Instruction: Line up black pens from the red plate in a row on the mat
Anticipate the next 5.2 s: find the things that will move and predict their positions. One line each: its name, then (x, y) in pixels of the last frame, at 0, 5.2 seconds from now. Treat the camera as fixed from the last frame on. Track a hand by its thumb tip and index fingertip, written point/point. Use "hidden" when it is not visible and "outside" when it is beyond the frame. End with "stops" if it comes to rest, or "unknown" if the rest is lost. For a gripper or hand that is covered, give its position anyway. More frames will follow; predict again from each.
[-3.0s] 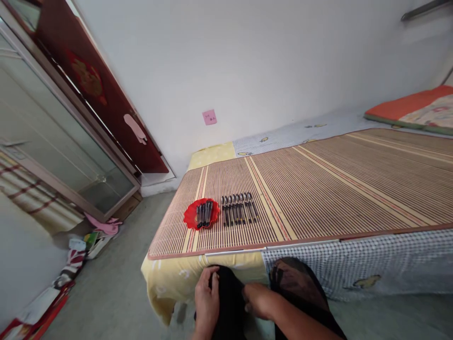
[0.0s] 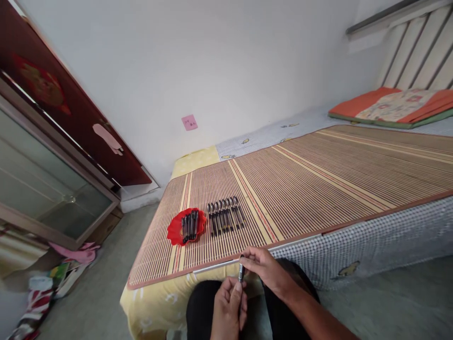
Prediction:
black pen: (241, 279) (206, 274)
left hand: (242, 279)/(244, 289) (207, 281)/(208, 280)
right hand: (237, 259)/(241, 264) (238, 200)/(233, 192)

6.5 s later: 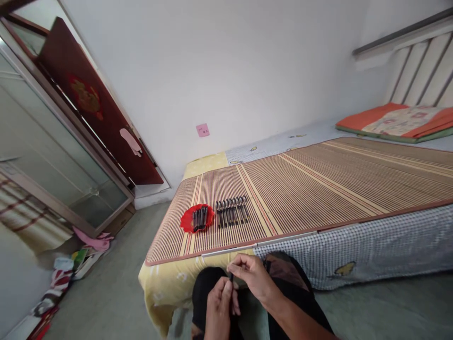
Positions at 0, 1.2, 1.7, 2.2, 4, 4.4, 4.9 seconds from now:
black pen: (231, 285) (236, 286) (237, 297) (227, 262) (245, 213) stops
thin pen refill: hidden hidden (240, 271) (254, 255) (256, 211) (253, 211) (251, 212)
left hand: (232, 280)/(237, 293) (235, 279)/(238, 292) (236, 284)/(242, 296) (238, 263)/(240, 271) unknown
right hand: (226, 267)/(230, 272) (235, 264)/(231, 271) (239, 259)/(237, 263) (261, 232)/(257, 232) (251, 199)/(251, 201) (248, 203)/(249, 205) (249, 203)/(250, 205)

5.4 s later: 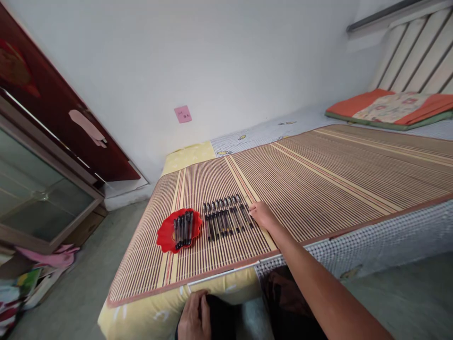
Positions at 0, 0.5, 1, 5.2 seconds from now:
right hand: (253, 213)/(251, 216) (250, 214)/(247, 211) (246, 215)/(245, 214) (245, 217)/(241, 216)

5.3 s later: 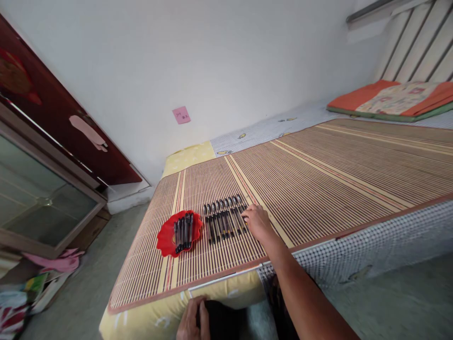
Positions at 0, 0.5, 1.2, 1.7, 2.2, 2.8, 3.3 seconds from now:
right hand: (247, 218)/(242, 218) (248, 218)/(240, 218) (250, 216)/(242, 214) (248, 217)/(246, 216) (252, 216)/(249, 216) stops

